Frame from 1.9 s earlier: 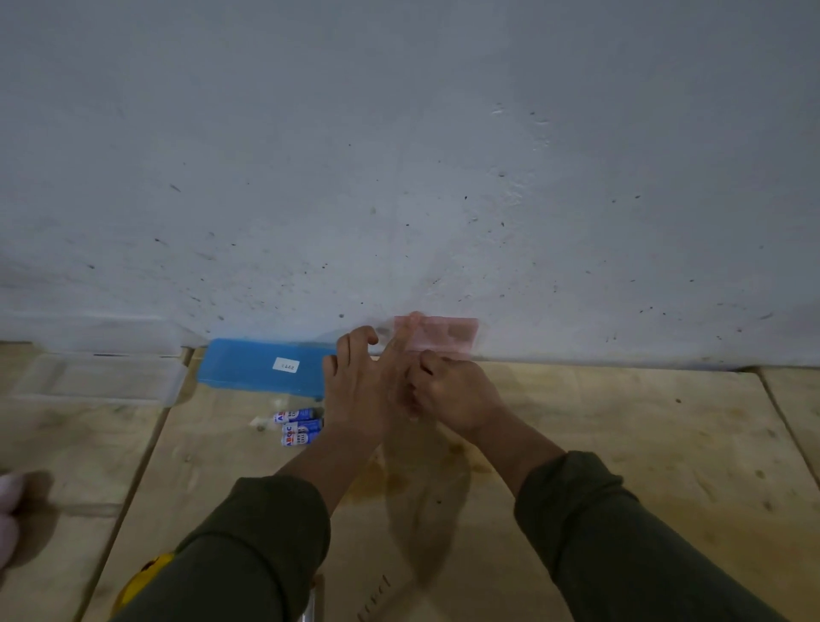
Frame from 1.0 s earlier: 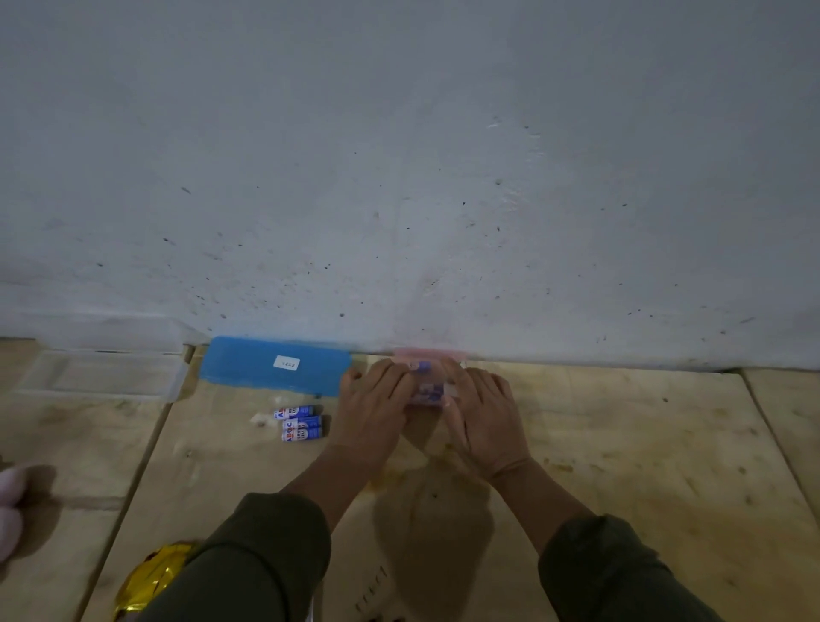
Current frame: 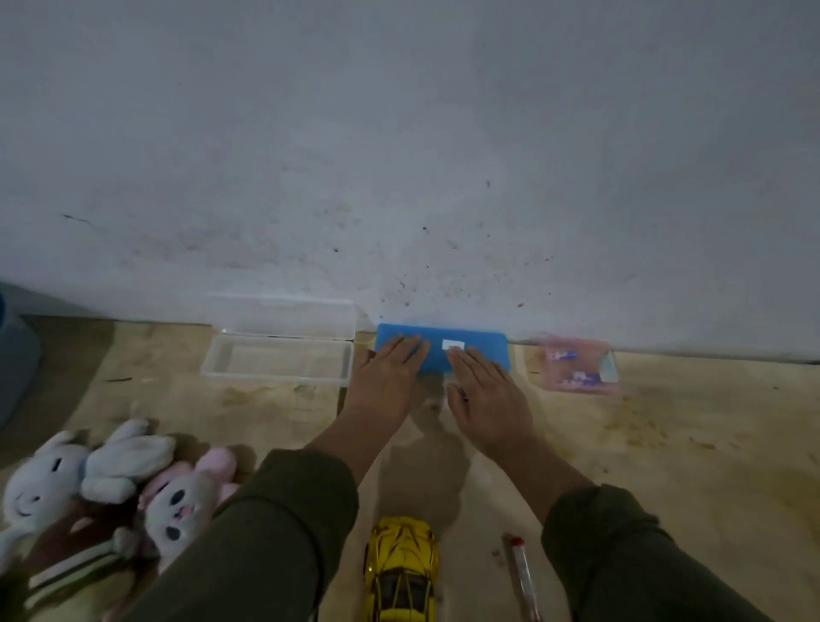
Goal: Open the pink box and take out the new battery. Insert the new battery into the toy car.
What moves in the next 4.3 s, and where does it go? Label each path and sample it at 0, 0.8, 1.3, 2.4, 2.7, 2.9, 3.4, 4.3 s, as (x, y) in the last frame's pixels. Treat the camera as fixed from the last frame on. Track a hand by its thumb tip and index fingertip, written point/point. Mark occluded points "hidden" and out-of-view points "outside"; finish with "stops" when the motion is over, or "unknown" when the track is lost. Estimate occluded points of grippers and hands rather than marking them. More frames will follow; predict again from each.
blue and white battery: hidden hidden (484, 453) (440, 585) (468, 585) (497, 586) (477, 516) (449, 415)
gold toy car: (401, 577) (401, 577) (401, 577) outside outside outside (470, 575) (401, 479)
left hand: (411, 369)/(423, 329) (410, 372)/(420, 326) (412, 429)/(405, 372) outside/(355, 529) outside/(358, 521) outside/(376, 502) outside/(420, 453) (425, 546)/(353, 364)
right hand: (450, 375)/(454, 357) (442, 420)/(451, 404) (442, 464)/(459, 416) (375, 605)/(379, 518) (390, 611)/(401, 502) (413, 605)/(425, 483) (475, 438)/(490, 397) (410, 437)/(401, 422)

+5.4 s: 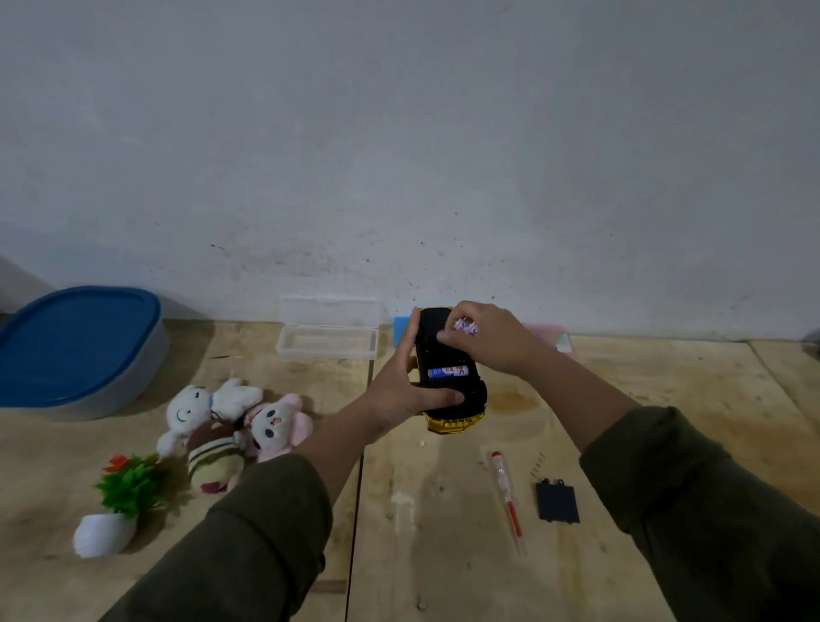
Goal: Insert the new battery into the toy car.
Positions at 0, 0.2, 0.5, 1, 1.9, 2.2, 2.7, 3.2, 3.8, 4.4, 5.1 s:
blue and white battery: (448, 372) (456, 364) (459, 362) (446, 356) (436, 347) (428, 343) (423, 340) (426, 346) (436, 343) (437, 348) (472, 363)
blue and white battery: (464, 326) (459, 316) (454, 306) (436, 332) (434, 336) (425, 334) (420, 330) (424, 336) (431, 334) (438, 337) (471, 353)
blue and white battery: (471, 330) (479, 320) (483, 312) (468, 316) (454, 317) (434, 318) (428, 317) (419, 325) (429, 321) (439, 325) (471, 342)
gold toy car: (448, 369) (458, 362) (459, 361) (446, 355) (436, 347) (429, 344) (424, 340) (428, 343) (437, 337) (441, 338) (472, 356)
left hand: (456, 400)/(420, 313) (467, 389)/(430, 303) (470, 390)/(433, 304) (458, 383)/(421, 297) (448, 372)/(405, 289) (442, 369)/(396, 288) (437, 365)/(387, 286) (438, 372)/(397, 285) (443, 373)/(410, 279) (448, 374)/(418, 281) (464, 338)/(437, 307)
right hand: (438, 333)/(446, 331) (448, 319)/(435, 320) (448, 308)/(444, 310) (435, 329)/(425, 314) (447, 297)/(427, 287) (433, 306)/(415, 291) (436, 302)/(443, 300) (418, 317)/(427, 313) (411, 327)/(459, 255) (444, 346)/(463, 268) (478, 336)/(464, 302)

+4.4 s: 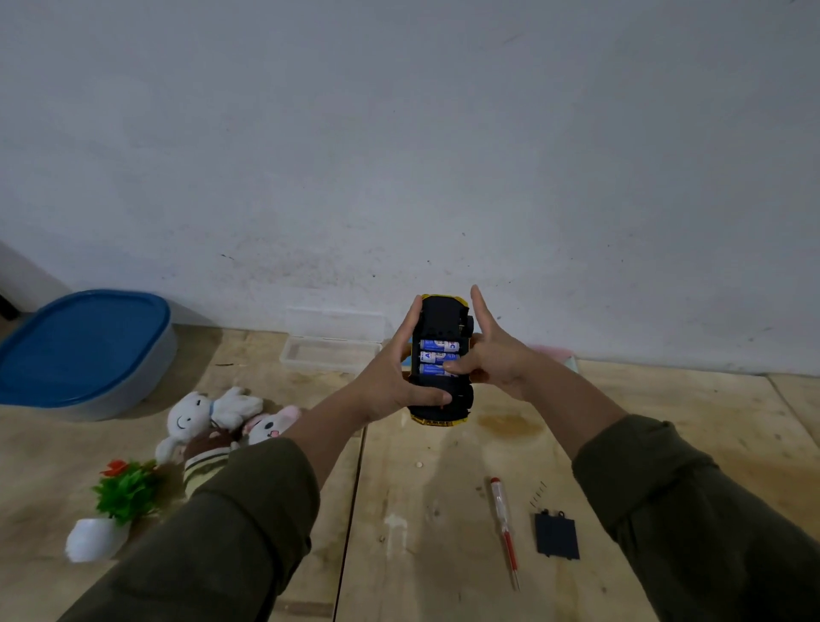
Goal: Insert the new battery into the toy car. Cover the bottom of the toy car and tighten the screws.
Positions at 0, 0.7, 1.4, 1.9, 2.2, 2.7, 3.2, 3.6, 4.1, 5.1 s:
blue and white battery: (437, 369) (472, 386) (485, 470) (483, 472) (482, 474) (491, 456) (482, 443) hidden hidden hidden
blue and white battery: (438, 358) (471, 376) (484, 460) (482, 461) (482, 463) hidden hidden hidden hidden hidden
blue and white battery: (439, 346) (471, 364) (484, 450) (481, 451) (481, 453) hidden hidden hidden hidden hidden
gold toy car: (441, 359) (472, 380) (486, 467) (484, 468) (485, 470) (494, 454) (481, 437) (475, 436) (473, 433) (461, 410)
black battery cover: (556, 535) (556, 535) (563, 536) (563, 536) (563, 525) (504, 434) (487, 424) (477, 431) (480, 430) (467, 410)
left hand: (446, 397)/(421, 300) (465, 360)/(439, 327) (501, 500)/(470, 415) (501, 499)/(464, 416) (502, 500)/(465, 417) (509, 466)/(470, 395) (476, 439)/(460, 382) (489, 461)/(459, 382) (469, 416)/(451, 376) (455, 390)/(434, 362)
right hand: (443, 368)/(467, 289) (479, 360)/(467, 324) (562, 536)/(546, 458) (554, 553)/(538, 464) (554, 523)/(539, 452) (500, 420)/(487, 371) (483, 408)/(470, 360) (469, 410)/(454, 363) (467, 415)/(452, 356) (458, 388)/(488, 315)

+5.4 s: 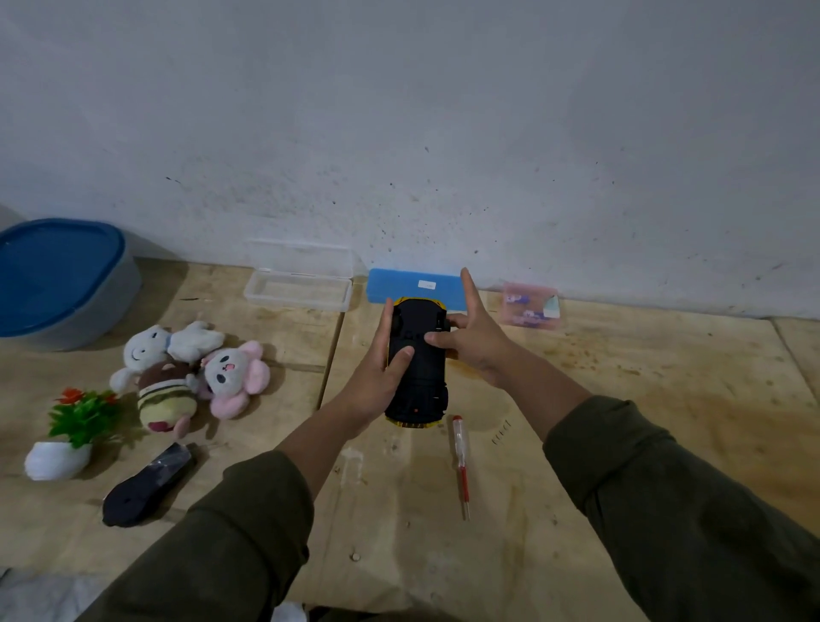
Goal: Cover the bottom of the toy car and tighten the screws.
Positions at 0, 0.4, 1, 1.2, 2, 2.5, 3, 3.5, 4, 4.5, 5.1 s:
gold toy car: (418, 362) (409, 366) (370, 383) (361, 382) (351, 381) (351, 386) (348, 390) (349, 380) (363, 376) (363, 372) (370, 380)
black battery cover: (419, 360) (411, 364) (373, 381) (364, 379) (354, 379) (354, 383) (351, 388) (353, 380) (365, 375) (366, 369) (373, 376)
red and clear screwdriver: (460, 464) (460, 464) (469, 298) (429, 302) (418, 310) (417, 313) (409, 316) (401, 306) (411, 288) (415, 287) (395, 291)
left hand: (414, 341)/(389, 296) (405, 346)/(379, 304) (368, 362)/(345, 315) (358, 357)/(338, 311) (346, 358)/(333, 309) (347, 363)/(335, 312) (355, 359)/(334, 305) (359, 347)/(334, 292) (363, 355)/(336, 292) (360, 349)/(359, 296) (366, 354)/(363, 301)
right hand: (421, 339)/(457, 271) (444, 323)/(480, 291) (469, 288)/(504, 245) (427, 288)/(461, 245) (415, 299)/(444, 253) (416, 301)/(443, 249) (407, 298)/(425, 245) (396, 287)/(407, 233) (410, 275)/(419, 220) (416, 273)/(425, 221) (392, 277)/(386, 222)

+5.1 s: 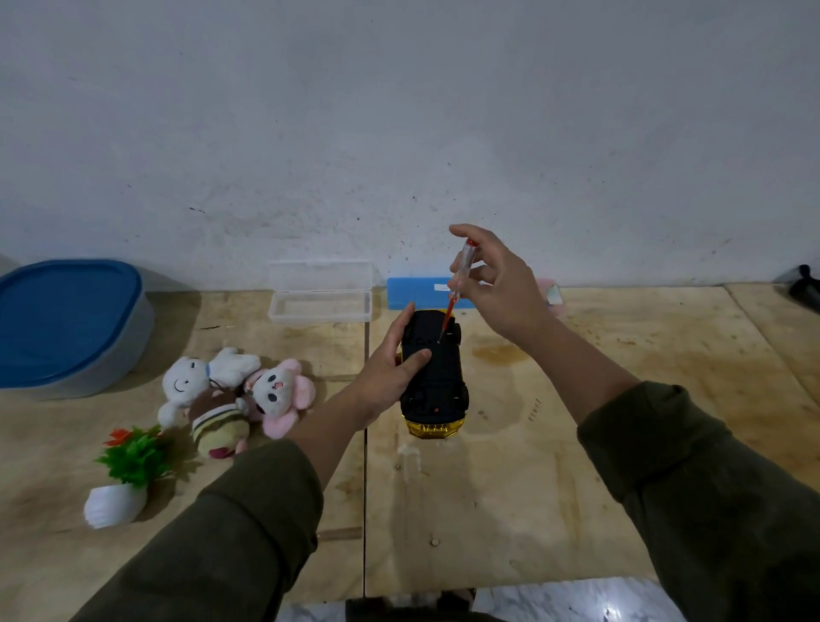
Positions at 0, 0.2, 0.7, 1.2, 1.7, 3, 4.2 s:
gold toy car: (433, 373) (436, 375) (438, 375) (430, 372) (431, 371) (412, 365) (426, 383)
black battery cover: (436, 369) (438, 371) (441, 371) (433, 368) (433, 367) (414, 361) (441, 382)
red and clear screwdriver: (456, 289) (451, 292) (456, 292) (450, 283) (440, 282) (429, 278) (473, 341)
left hand: (428, 349)/(414, 304) (433, 350)/(416, 303) (435, 350)/(418, 301) (431, 347)/(413, 298) (430, 345)/(416, 299) (412, 341)/(396, 293) (437, 373)/(430, 348)
right hand: (454, 276)/(448, 229) (453, 273)/(432, 237) (442, 273)/(428, 246) (442, 266)/(432, 252) (436, 272)/(427, 269) (416, 272)/(410, 253) (423, 334)/(435, 294)

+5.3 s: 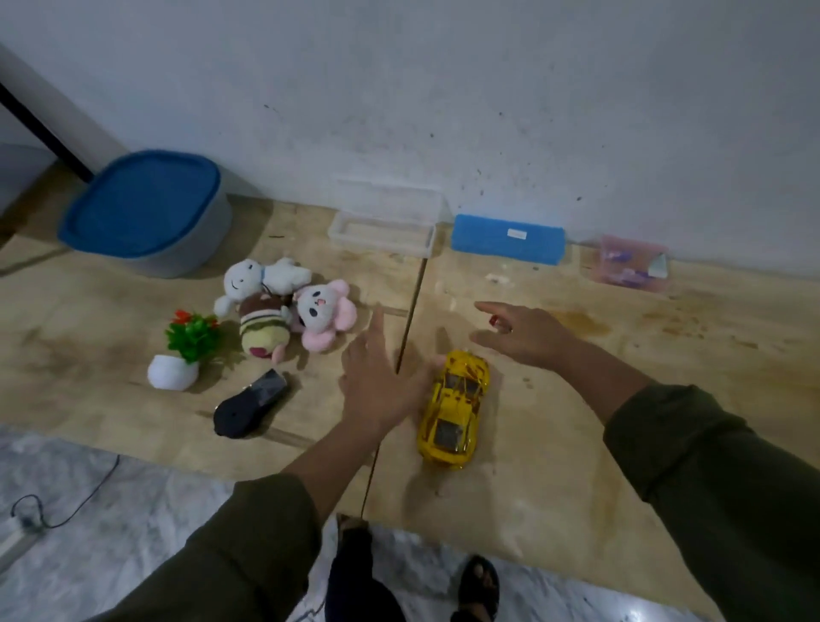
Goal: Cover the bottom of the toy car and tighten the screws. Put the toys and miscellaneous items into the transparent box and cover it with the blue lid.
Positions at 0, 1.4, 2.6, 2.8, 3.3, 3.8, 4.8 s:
clear hinged plastic case: (386, 221) (366, 229) (389, 221) stops
large blue lid: (141, 203) (141, 203) (141, 203) (141, 203) (143, 206) (120, 196) (73, 363)
left hand: (443, 355)/(373, 300) (338, 243)/(350, 211) (135, 233)/(124, 177) (112, 266)/(103, 201) (125, 254)/(123, 201) (95, 248)/(114, 197) (47, 427)/(61, 379)
right hand: (468, 333)/(472, 298) (374, 246)/(393, 223) (170, 228)/(171, 185) (129, 263)/(128, 221) (152, 263)/(169, 253) (133, 241)/(124, 201) (87, 424)/(86, 394)

